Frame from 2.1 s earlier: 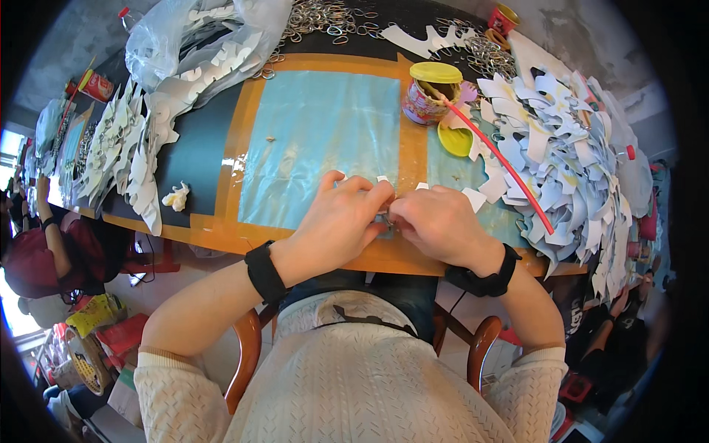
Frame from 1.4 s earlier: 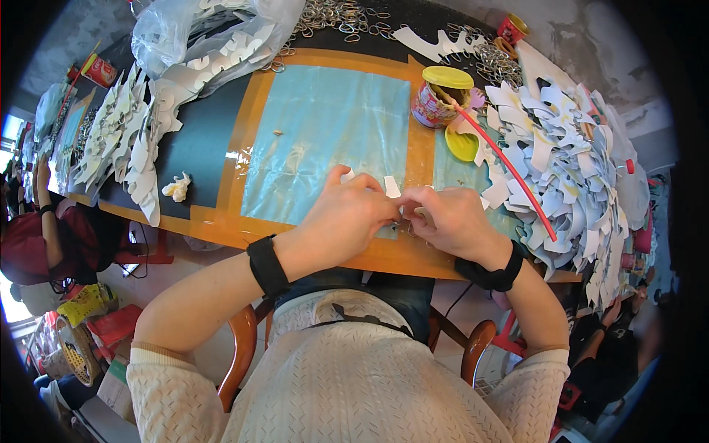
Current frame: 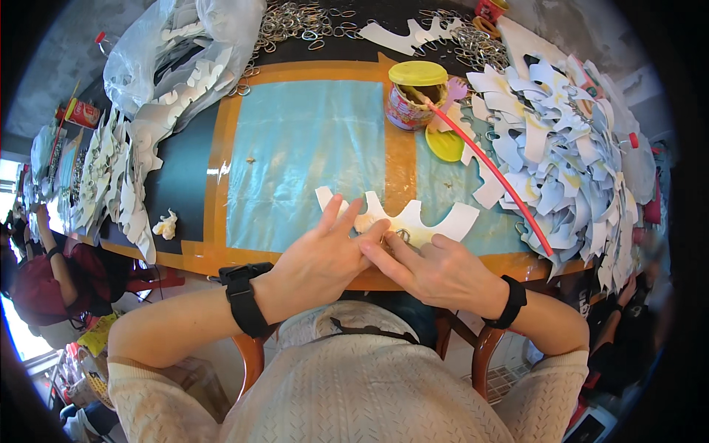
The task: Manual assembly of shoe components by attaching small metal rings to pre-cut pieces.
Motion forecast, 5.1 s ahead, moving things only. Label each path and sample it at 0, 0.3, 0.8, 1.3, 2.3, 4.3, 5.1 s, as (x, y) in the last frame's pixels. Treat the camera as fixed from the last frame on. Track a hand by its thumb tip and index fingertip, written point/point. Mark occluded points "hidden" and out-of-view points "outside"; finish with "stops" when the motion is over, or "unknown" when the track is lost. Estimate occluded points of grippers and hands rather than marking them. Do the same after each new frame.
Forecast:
white pre-cut shoe piece with metal rings: (397, 225) (393, 224) (401, 222) (403, 221) (401, 221) (389, 223) (375, 237)
left hand: (353, 263)/(372, 240) (336, 237)/(360, 230) (367, 225)/(377, 218) (374, 220)/(378, 216) (376, 223)/(379, 216) (359, 238)/(375, 218) (379, 251)/(368, 232)
right hand: (404, 266)/(368, 242) (399, 264)/(362, 242) (394, 266)/(360, 248) (393, 270)/(364, 248) (390, 271)/(365, 248) (417, 206)/(401, 206) (413, 291)/(428, 274)

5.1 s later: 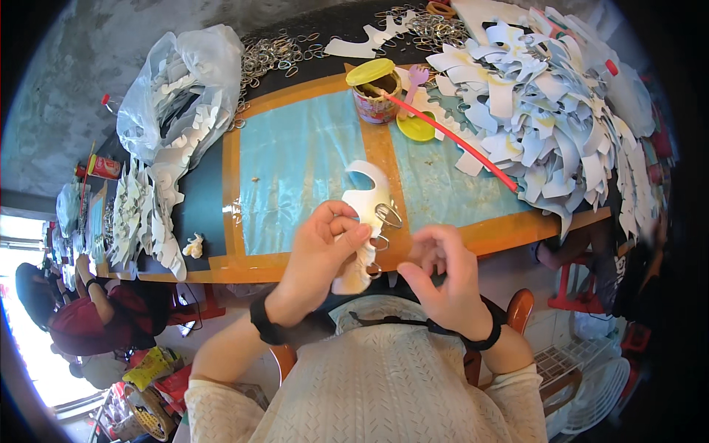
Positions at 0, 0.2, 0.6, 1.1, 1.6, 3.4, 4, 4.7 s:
white pre-cut shoe piece with metal rings: (364, 221) (378, 224) (374, 243) (373, 230) (387, 240) (395, 227) (388, 229) (377, 219)
left hand: (368, 232)/(359, 219) (371, 242)/(364, 228) (393, 250)/(381, 219) (392, 242)/(379, 213) (395, 245)/(393, 216) (404, 255)/(381, 209) (405, 257)/(389, 220) (380, 233)/(378, 207)
right hand: (407, 264)/(417, 245) (397, 259)/(405, 250) (408, 258)/(412, 257) (401, 254)/(411, 263) (412, 246)/(417, 259) (419, 227)/(415, 252) (411, 232)/(410, 245) (399, 248)/(404, 239)

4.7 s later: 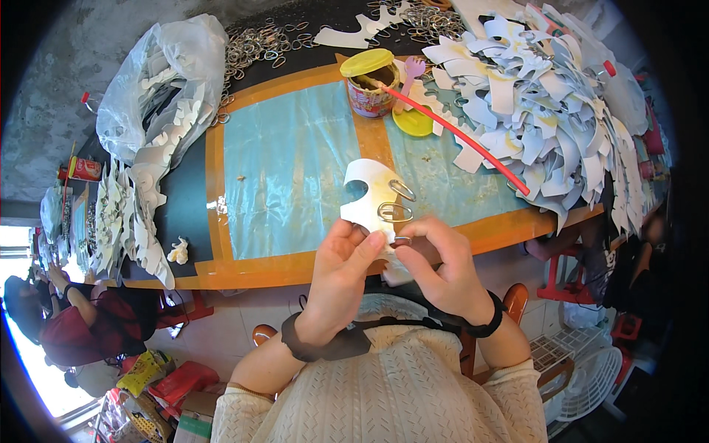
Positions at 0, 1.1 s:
white pre-cut shoe piece with metal rings: (377, 219) (373, 250)
left hand: (380, 235)/(376, 206) (348, 249)/(370, 242)
right hand: (401, 250)/(406, 240) (398, 217)/(377, 213)

